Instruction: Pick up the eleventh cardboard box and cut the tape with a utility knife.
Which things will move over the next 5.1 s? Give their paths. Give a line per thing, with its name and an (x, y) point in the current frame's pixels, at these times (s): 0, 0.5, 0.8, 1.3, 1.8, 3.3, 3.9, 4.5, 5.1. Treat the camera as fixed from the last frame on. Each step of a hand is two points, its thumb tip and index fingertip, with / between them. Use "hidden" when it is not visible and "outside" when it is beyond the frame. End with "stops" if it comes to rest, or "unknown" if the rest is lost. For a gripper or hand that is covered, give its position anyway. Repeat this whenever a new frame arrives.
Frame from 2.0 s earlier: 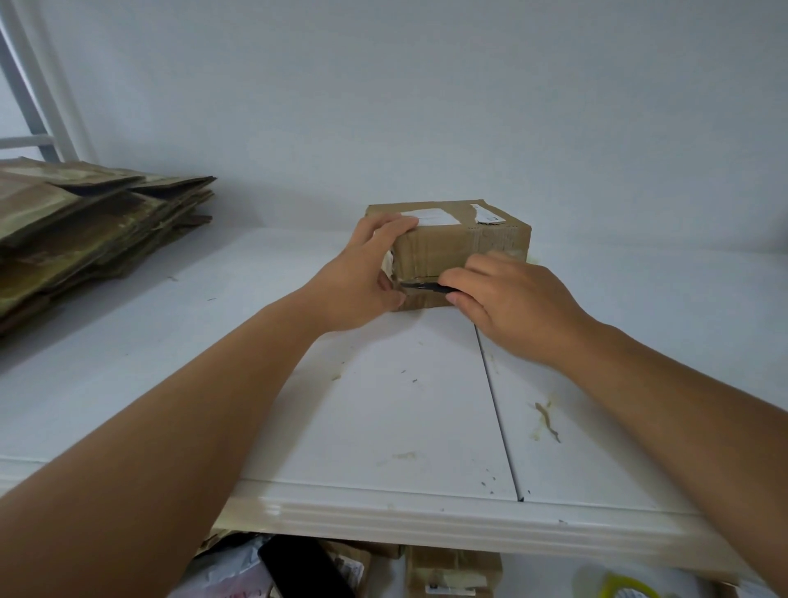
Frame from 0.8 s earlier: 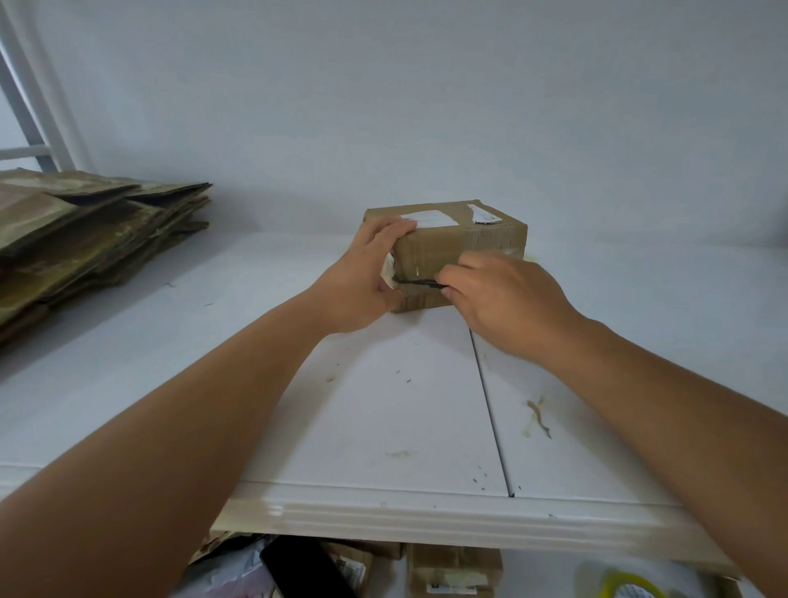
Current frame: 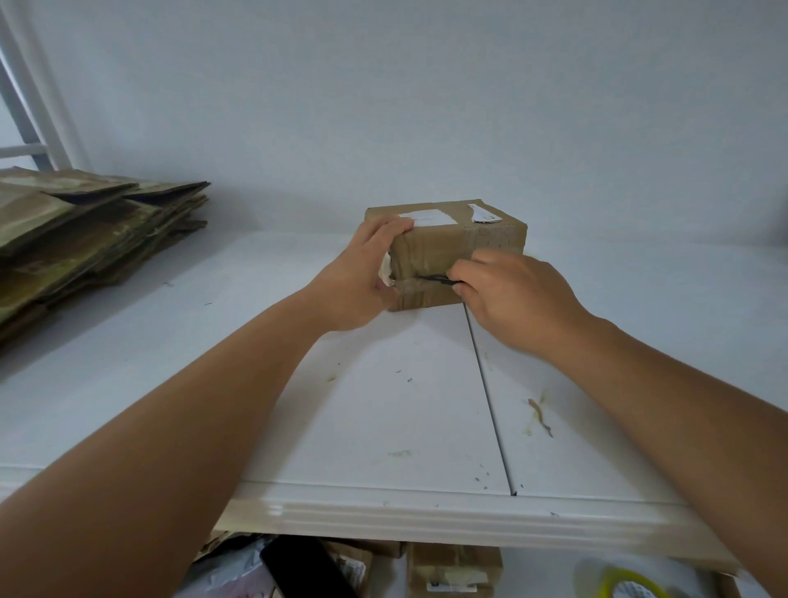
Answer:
small cardboard box with torn white labels: (446, 250) (443, 250) (443, 250) (444, 250) (445, 250) (404, 248) (399, 247) (376, 245) (378, 247)
black utility knife: (447, 280) (455, 278) (456, 280) (450, 283) (458, 278) (443, 280) (453, 279) (480, 270) (490, 260)
left hand: (388, 290)/(411, 223) (403, 291)/(411, 226) (396, 268)/(407, 224) (397, 266)/(401, 220) (393, 268)/(401, 222) (422, 294)/(417, 211) (416, 298)/(414, 219) (407, 294)/(387, 219) (362, 279)/(368, 212)
right hand: (460, 276)/(460, 283) (467, 277)/(466, 284) (466, 277)/(466, 286) (462, 279)/(458, 283) (475, 275)/(474, 283) (466, 281)/(461, 286) (479, 283)/(471, 283) (506, 276)/(502, 282) (493, 261)/(491, 259)

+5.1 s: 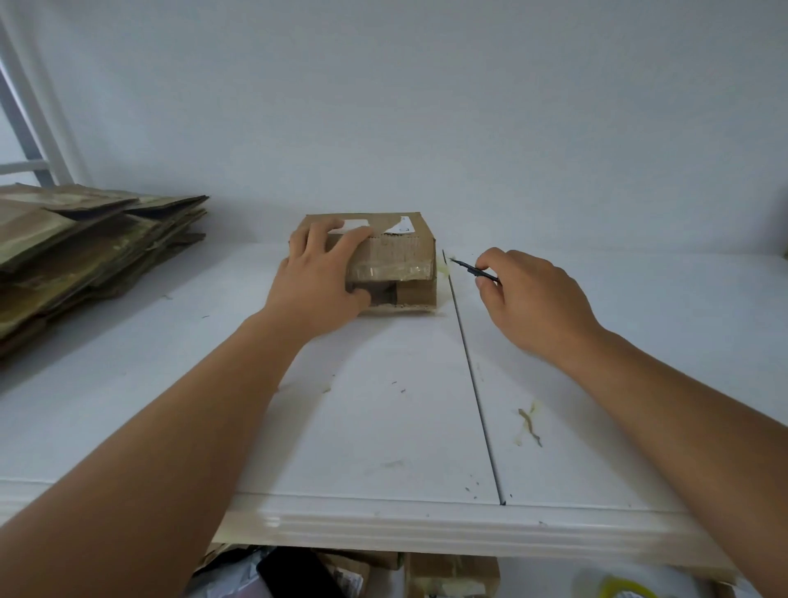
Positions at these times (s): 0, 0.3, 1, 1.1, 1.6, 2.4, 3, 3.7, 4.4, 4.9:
small cardboard box with torn white labels: (373, 260) (377, 258) (393, 240) (397, 246) (394, 256) (385, 259) (398, 272) (419, 293) (419, 298) (395, 302)
black utility knife: (481, 273) (472, 286) (477, 264) (476, 264) (465, 304) (443, 297) (484, 236) (501, 229) (480, 251) (471, 268)
left hand: (357, 291)/(363, 226) (366, 270)/(358, 233) (358, 218)/(349, 242) (366, 225)/(354, 241) (357, 252)/(352, 241) (343, 256)/(348, 239) (358, 311)/(350, 265) (391, 254)/(393, 281) (359, 282)/(392, 270) (388, 273)/(359, 270)
right hand: (485, 274)/(483, 271) (466, 284)/(462, 283) (474, 267)/(474, 268) (474, 266)/(474, 269) (462, 301)/(466, 309) (450, 301)/(444, 297) (487, 254)/(483, 259) (501, 245)/(498, 257) (484, 262)/(487, 275) (466, 267)/(462, 284)

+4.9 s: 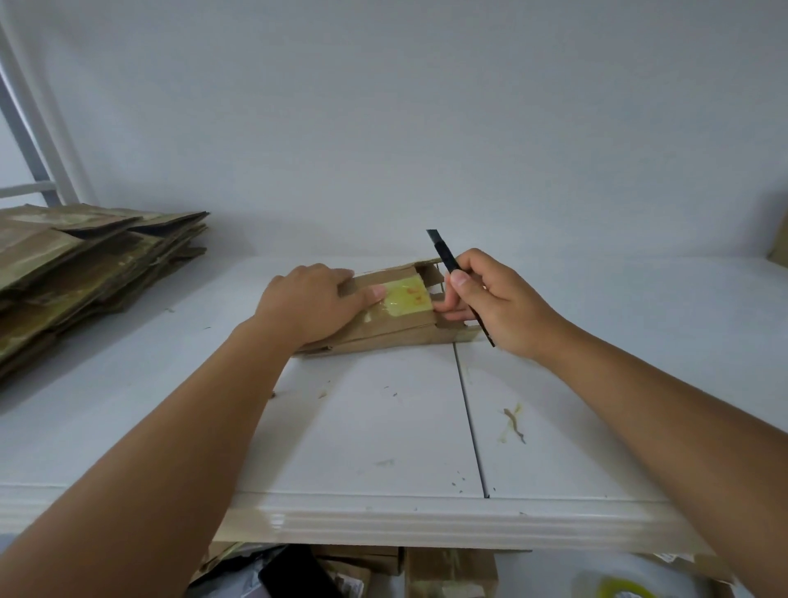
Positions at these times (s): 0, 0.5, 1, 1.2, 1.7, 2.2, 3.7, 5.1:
small cardboard box with torn white labels: (387, 309) (389, 314) (391, 314) (393, 309) (396, 309) (401, 310) (430, 335) (429, 334)
black utility knife: (457, 276) (451, 269) (447, 277) (447, 273) (437, 274) (460, 256) (460, 294) (456, 298)
left hand: (379, 283)/(352, 279) (373, 294)/(389, 277) (372, 291)/(382, 269) (388, 286)/(388, 260) (407, 310)/(391, 264) (400, 333)/(390, 313) (418, 338)/(406, 305) (432, 346)/(411, 303)
right hand: (452, 275)/(449, 292) (455, 276)/(455, 288) (452, 287)/(455, 299) (451, 283)/(456, 299) (443, 282)/(444, 301) (462, 263)/(458, 281) (468, 300)/(477, 310) (472, 307)/(477, 316)

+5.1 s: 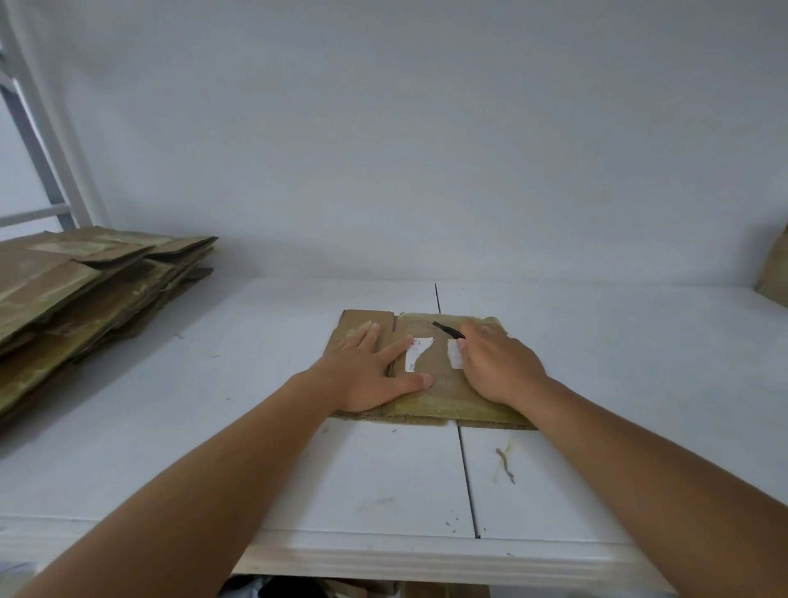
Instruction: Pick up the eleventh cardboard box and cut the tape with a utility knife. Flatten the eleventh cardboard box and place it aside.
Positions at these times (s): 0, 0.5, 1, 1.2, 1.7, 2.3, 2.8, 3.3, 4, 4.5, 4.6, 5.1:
small cardboard box with torn white labels: (427, 367) (426, 367) (426, 369) (426, 368) (423, 366) (412, 349) (337, 317) (103, 283) outside outside outside (0, 279)
black utility knife: (453, 333) (440, 335) (453, 338) (452, 338) (458, 341) (462, 321) (415, 300) (191, 275) (92, 307) (107, 308) (114, 302) (185, 275)
left hand: (430, 382)/(411, 336) (430, 379)/(411, 333) (429, 378)/(406, 335) (428, 379)/(407, 335) (421, 367)/(378, 299) (397, 349)/(358, 289) (315, 326)/(220, 239) (60, 275)/outside outside (49, 339)/(21, 292) (54, 339)/(21, 292) (116, 313)/(84, 238)
right hand: (468, 342)/(473, 351) (445, 342)/(455, 349) (457, 342)/(465, 348) (458, 344)/(465, 351) (463, 347)/(471, 355) (467, 325)/(471, 332) (414, 308)/(416, 280) (188, 284)/(192, 260) (84, 318)/(104, 296) (102, 319)/(123, 302) (110, 315)/(131, 298) (188, 286)/(209, 295)

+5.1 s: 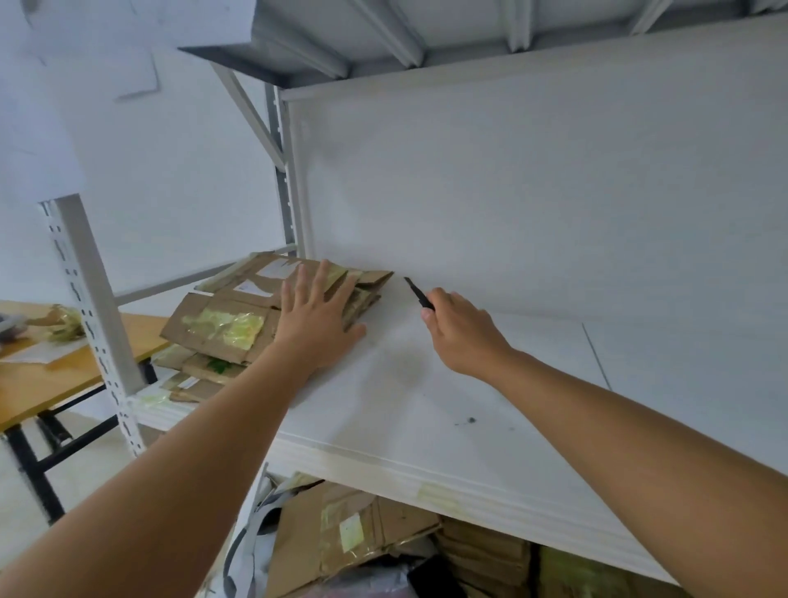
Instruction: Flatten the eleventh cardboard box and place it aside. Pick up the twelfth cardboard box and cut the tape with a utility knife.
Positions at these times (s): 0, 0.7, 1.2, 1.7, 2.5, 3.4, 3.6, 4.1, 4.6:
black utility knife: (422, 298) (777, 331) outside outside outside outside outside (654, 335) (629, 379)
cardboard box with shipping label and red sticker: outside outside outside outside outside outside (705, 356) (518, 349) (511, 350)
left hand: (365, 321)/(351, 270) (635, 335)/(633, 275) outside outside outside outside outside/(752, 285) (535, 333)/(500, 284) (499, 350)/(453, 311)
right hand: (426, 306)/(433, 314) (775, 328)/outside outside outside outside outside outside (628, 322)/(630, 345) (607, 374)/(619, 382)

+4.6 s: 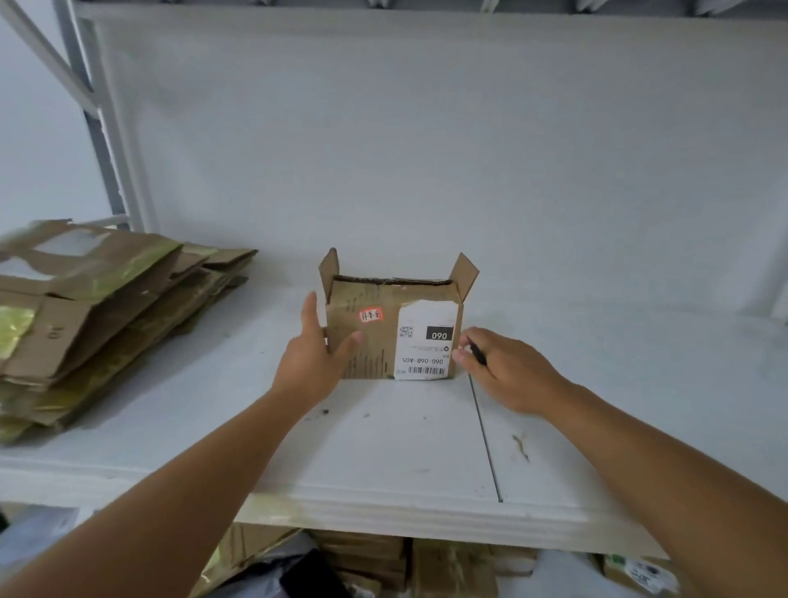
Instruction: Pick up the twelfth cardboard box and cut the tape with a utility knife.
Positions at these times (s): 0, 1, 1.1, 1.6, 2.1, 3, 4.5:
black utility knife: (477, 353) (514, 313) (519, 306) (457, 337) (463, 337) (474, 361) (480, 328)
cardboard box with shipping label and red sticker: (394, 328) (440, 328) (442, 327) (438, 320) (419, 307) (391, 318) (407, 322)
left hand: (357, 333)/(310, 291) (407, 350)/(393, 285) (406, 355)/(394, 292) (423, 367)/(407, 289) (417, 341)/(400, 298) (412, 331)/(402, 298) (427, 344)/(411, 302)
right hand: (456, 350)/(469, 356) (497, 305)/(494, 297) (504, 298)/(503, 287) (462, 342)/(458, 336) (467, 342)/(462, 342) (463, 352)/(446, 345) (459, 334)/(456, 346)

